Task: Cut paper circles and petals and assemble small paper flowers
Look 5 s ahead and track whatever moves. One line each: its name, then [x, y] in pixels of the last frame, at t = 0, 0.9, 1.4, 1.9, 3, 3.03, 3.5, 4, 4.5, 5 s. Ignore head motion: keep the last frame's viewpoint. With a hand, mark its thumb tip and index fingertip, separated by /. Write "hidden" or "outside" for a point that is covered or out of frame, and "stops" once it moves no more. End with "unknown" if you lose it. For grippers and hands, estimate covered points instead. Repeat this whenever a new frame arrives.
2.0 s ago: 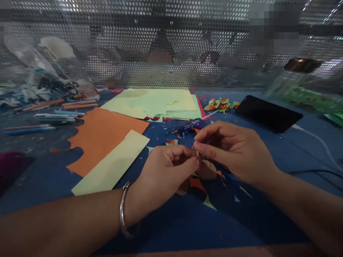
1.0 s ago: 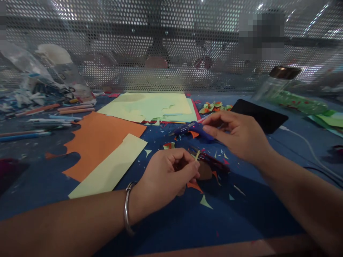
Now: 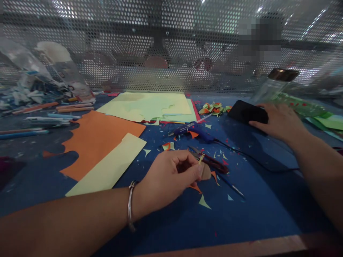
thin yellow paper strip: [202, 159] [201, 158] [202, 158] [202, 160] [203, 161] [203, 161] [201, 158] [194, 148] [197, 153] [197, 153]
left hand: [205, 170]/[199, 176] [204, 166]/[197, 174] [206, 169]/[199, 176] [204, 169]/[201, 177] [206, 170]/[202, 179] [206, 170]/[202, 179] [206, 166]/[200, 176] [201, 154]/[195, 165] [202, 162]/[196, 169] [199, 159]/[189, 150]
right hand: [250, 120]/[258, 106] [260, 109]/[263, 103] [271, 111]/[269, 112] [248, 122]/[246, 115] [265, 117]/[265, 109] [265, 116]/[265, 109] [272, 111]/[267, 107] [206, 141]/[203, 144] [196, 149]/[197, 156] [198, 148]/[198, 156]

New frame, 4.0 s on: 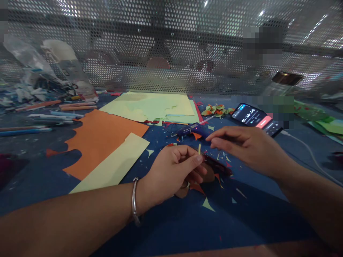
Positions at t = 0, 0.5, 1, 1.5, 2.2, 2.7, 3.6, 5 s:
thin yellow paper strip: [199, 150] [202, 155] [203, 154] [189, 138] [189, 138] [190, 139] [192, 143] [199, 176]
left hand: [206, 155]/[200, 167] [207, 164]/[200, 171] [204, 161]/[194, 152] [196, 142]/[185, 136] [196, 143]/[186, 139] [196, 143]/[187, 140] [201, 148]/[191, 145] [206, 156]/[194, 174]
right hand: [211, 142]/[207, 145] [202, 151]/[202, 157] [203, 149]/[203, 157] [209, 157]/[212, 162] [217, 156]/[218, 159] [222, 172]/[224, 174] [227, 160]/[231, 161] [225, 171]/[226, 175]

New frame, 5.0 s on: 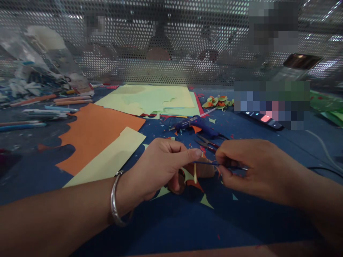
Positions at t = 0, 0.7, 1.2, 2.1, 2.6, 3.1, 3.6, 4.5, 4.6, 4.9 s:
thin yellow paper strip: [195, 172] [196, 167] [194, 166] [194, 163] [194, 158] [192, 155] [191, 159] [194, 153] stops
thin blue pen refill: [217, 165] [219, 161] [216, 160] [212, 160] [211, 160] [209, 161] [208, 162] [207, 157] stops
left hand: [203, 150]/[190, 170] [201, 152]/[195, 165] [200, 155]/[194, 161] [202, 155]/[199, 147] [201, 144]/[199, 144] [200, 156]/[198, 154] [197, 161]/[196, 158] [195, 157]/[194, 151] [194, 158]/[193, 150] [195, 157]/[193, 148]
right hand: [225, 167]/[226, 170] [224, 164]/[227, 168] [219, 163]/[220, 169] [214, 164]/[219, 172] [213, 163]/[219, 172] [212, 166]/[218, 172] [210, 166]/[217, 172] [210, 162]/[214, 168] [210, 161]/[213, 167] [211, 159]/[214, 165]

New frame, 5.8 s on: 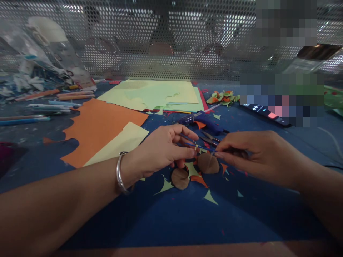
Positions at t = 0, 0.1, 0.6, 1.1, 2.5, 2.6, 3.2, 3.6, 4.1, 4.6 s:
thin yellow paper strip: [197, 148] [196, 148] [193, 142] [177, 120] [201, 147] [201, 147] [200, 145] [202, 148] [200, 149] [205, 152]
thin blue pen refill: [211, 152] [211, 152] [213, 150] [216, 147] [207, 149] [206, 149] [206, 148] [207, 149] [205, 151] [202, 147]
left hand: [199, 153]/[197, 142] [199, 152]/[197, 141] [197, 143]/[192, 136] [183, 121]/[176, 117] [205, 151]/[199, 145] [204, 150]/[199, 145] [209, 149]/[198, 144] [207, 152]/[198, 148] [203, 161]/[199, 145] [208, 156]/[201, 144]
right hand: [217, 154]/[220, 161] [217, 154]/[220, 161] [217, 153]/[220, 159] [217, 152]/[221, 158] [213, 151]/[208, 151] [214, 150]/[208, 151] [214, 148]/[207, 147] [215, 148]/[209, 149] [213, 155]/[207, 155] [214, 152]/[210, 156]

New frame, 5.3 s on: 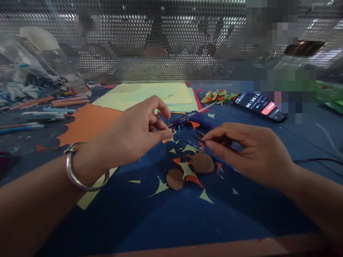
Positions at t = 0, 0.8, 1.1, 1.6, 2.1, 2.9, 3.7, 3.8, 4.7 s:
thin yellow paper strip: [186, 152] [173, 152] [173, 152] hidden hidden hidden hidden hidden hidden
small orange and green paper flower: [168, 138] [167, 136] [177, 133] [197, 145] [198, 144] [200, 146] [197, 148] [197, 147] [198, 152]
left hand: [174, 132]/[168, 120] [169, 136]/[168, 135] [176, 130]/[174, 133] [190, 143]/[186, 147] [195, 140]/[188, 147] [201, 143]/[190, 149] [196, 148]/[195, 148] [196, 149]/[196, 148] [186, 155]/[195, 162]
right hand: [209, 143]/[205, 146] [206, 146]/[203, 150] [206, 146]/[202, 149] [198, 152]/[201, 147] [202, 150]/[201, 149] [204, 154]/[200, 153] [205, 153]/[200, 154] [205, 152]/[200, 154] [205, 156]/[202, 162]

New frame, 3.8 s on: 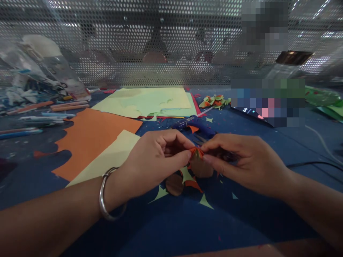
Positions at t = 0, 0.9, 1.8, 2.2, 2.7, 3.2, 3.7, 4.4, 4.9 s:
thin yellow paper strip: hidden hidden hidden hidden [189, 155] hidden hidden [197, 156] [195, 158]
small orange and green paper flower: [196, 153] [197, 157] [196, 168] [197, 175] [202, 157] [203, 155] [202, 156] [201, 154] [197, 152]
left hand: [196, 154]/[195, 153] [185, 161]/[194, 167] [197, 166]/[197, 158] [197, 156]/[199, 150] [191, 158]/[193, 158] [190, 161]/[198, 166] [190, 163]/[200, 161] [194, 153]/[191, 153] [196, 155]/[188, 151]
right hand: [204, 158]/[199, 159] [204, 161]/[201, 167] [203, 171]/[190, 164] [202, 176]/[193, 172] [208, 161]/[202, 160] [210, 161]/[200, 158] [208, 159]/[200, 158] [206, 157]/[198, 154] [204, 156]/[197, 156]

